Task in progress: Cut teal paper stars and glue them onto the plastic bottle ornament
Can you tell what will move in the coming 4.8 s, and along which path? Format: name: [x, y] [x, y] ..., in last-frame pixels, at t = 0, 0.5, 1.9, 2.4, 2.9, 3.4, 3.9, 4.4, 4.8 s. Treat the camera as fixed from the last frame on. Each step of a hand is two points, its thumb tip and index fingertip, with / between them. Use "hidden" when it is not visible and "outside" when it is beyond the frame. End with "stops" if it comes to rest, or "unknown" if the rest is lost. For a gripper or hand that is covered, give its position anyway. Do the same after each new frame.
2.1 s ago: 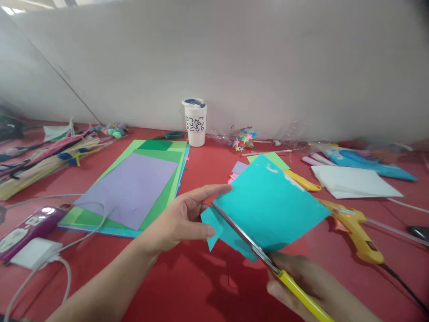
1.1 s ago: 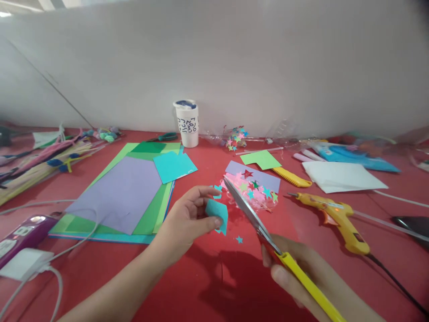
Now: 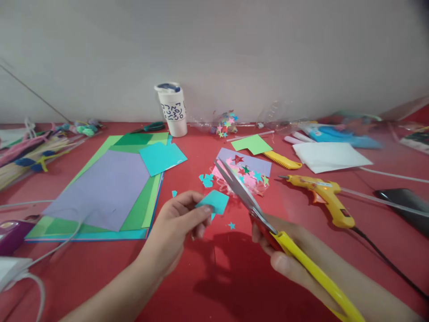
yellow-handled scissors: [269, 228] [258, 240] stops
small teal paper piece: [214, 202] [195, 189] [199, 193] [199, 193] [199, 190] [199, 190] [198, 190] [199, 190] [202, 193]
left hand: [215, 207]/[207, 213] [201, 194]/[196, 200] [202, 199]/[197, 209] [202, 199]/[199, 209] [204, 197]/[205, 208] [203, 198]/[204, 209] [204, 198]/[203, 210] [197, 192]/[196, 201] [199, 197]/[199, 205]
right hand: [264, 253]/[266, 254] [246, 261]/[264, 268] [250, 266]/[268, 276] unknown

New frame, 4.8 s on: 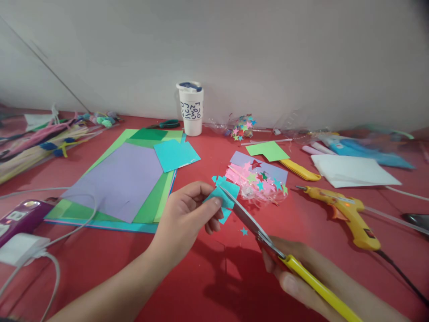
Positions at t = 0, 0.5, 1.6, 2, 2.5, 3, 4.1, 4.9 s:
small teal paper piece: [224, 194] [226, 196] [226, 195] [225, 196] [226, 196] [226, 194] [212, 187] [214, 179]
left hand: [221, 198]/[220, 207] [227, 202]/[222, 211] [224, 199]/[218, 209] [225, 203]/[218, 215] [227, 203]/[219, 215] [226, 201]/[220, 214] [219, 193]/[215, 197] [211, 186]/[207, 194]
right hand: [276, 275]/[284, 283] [269, 266]/[283, 284] [275, 271]/[287, 286] [266, 266]/[280, 285] [269, 263]/[285, 282] [255, 262]/[285, 281] [264, 256]/[287, 273] [255, 256]/[270, 278]

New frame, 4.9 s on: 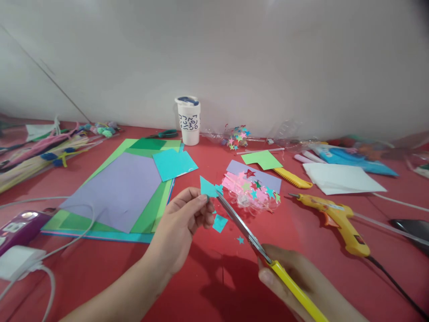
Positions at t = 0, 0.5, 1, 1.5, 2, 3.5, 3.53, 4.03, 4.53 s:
yellow-handled scissors: [265, 256] [266, 258] [267, 261] [268, 265] [269, 264] [269, 259] stops
small teal paper piece: [210, 189] [216, 196] [217, 197] [217, 197] [217, 197] [218, 200] [218, 200] [222, 204] [221, 207]
left hand: [207, 196]/[203, 204] [211, 202]/[208, 213] [210, 203]/[206, 213] [211, 203]/[205, 215] [212, 203]/[205, 213] [214, 204]/[209, 218] [214, 205]/[209, 219] [219, 210]/[214, 224] [223, 215]/[220, 228]

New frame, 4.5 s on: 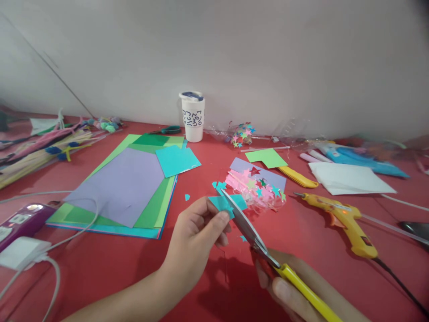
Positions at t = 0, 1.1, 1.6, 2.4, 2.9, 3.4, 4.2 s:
yellow-handled scissors: [272, 259] [274, 254] [283, 256] [291, 233] [285, 241] [272, 258] [271, 258]
small teal paper piece: [227, 204] [222, 205] [262, 268] [265, 251] [230, 207] [227, 199] [228, 202]
left hand: [228, 212]/[224, 225] [226, 211]/[218, 223] [247, 278]/[249, 283] [270, 260]/[257, 261] [227, 207]/[218, 213] [220, 201]/[216, 209] [223, 204]/[215, 212]
right hand: [269, 277]/[279, 294] [266, 259]/[279, 287] [260, 270]/[272, 278] [263, 247]/[286, 286] [273, 261]/[272, 267] [262, 287]/[274, 293] [266, 275]/[283, 283]

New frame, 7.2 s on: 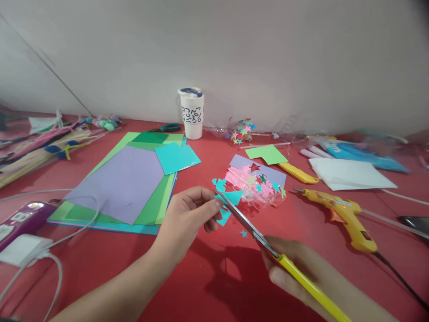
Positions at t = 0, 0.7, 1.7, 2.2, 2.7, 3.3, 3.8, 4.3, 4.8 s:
yellow-handled scissors: [271, 250] [273, 254] [272, 252] [273, 253] [271, 252] [269, 252] [288, 236] [294, 235] [295, 237]
small teal paper piece: [228, 198] [228, 200] [228, 197] [228, 195] [227, 195] [226, 194] [261, 264] [261, 248] [263, 246]
left hand: [223, 201]/[217, 211] [222, 201]/[214, 211] [220, 199]/[217, 213] [223, 204]/[221, 220] [227, 205]/[224, 220] [226, 204]/[224, 220] [258, 267]/[251, 275] [269, 259]/[256, 257] [266, 248]/[252, 247]
right hand: [264, 266]/[280, 276] [267, 278]/[282, 286] [267, 267]/[278, 283] [272, 276]/[281, 285] [266, 265]/[279, 287] [253, 265]/[286, 281] [258, 251]/[273, 268] [258, 251]/[271, 261] [264, 246]/[266, 261]

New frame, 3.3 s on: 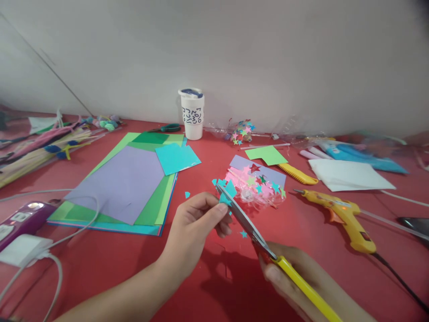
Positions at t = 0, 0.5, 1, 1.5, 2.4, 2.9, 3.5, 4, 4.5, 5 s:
yellow-handled scissors: [269, 252] [288, 237] [294, 236] [295, 238] [269, 253] stops
small teal paper piece: [227, 195] [261, 264] [262, 248] [263, 247] [224, 196] [223, 199] stops
left hand: [227, 205]/[224, 220] [258, 267]/[251, 275] [269, 259]/[256, 258] [266, 248]/[252, 247] [221, 200]/[218, 207] [223, 201]/[218, 209] stops
right hand: [253, 266]/[286, 281] [258, 252]/[273, 268] [258, 252]/[271, 262] [264, 246]/[266, 262] [267, 276]/[279, 287] [299, 264]/[281, 280] [295, 261]/[283, 285] [267, 287]/[270, 292] [270, 274]/[274, 288] [265, 271]/[273, 289]

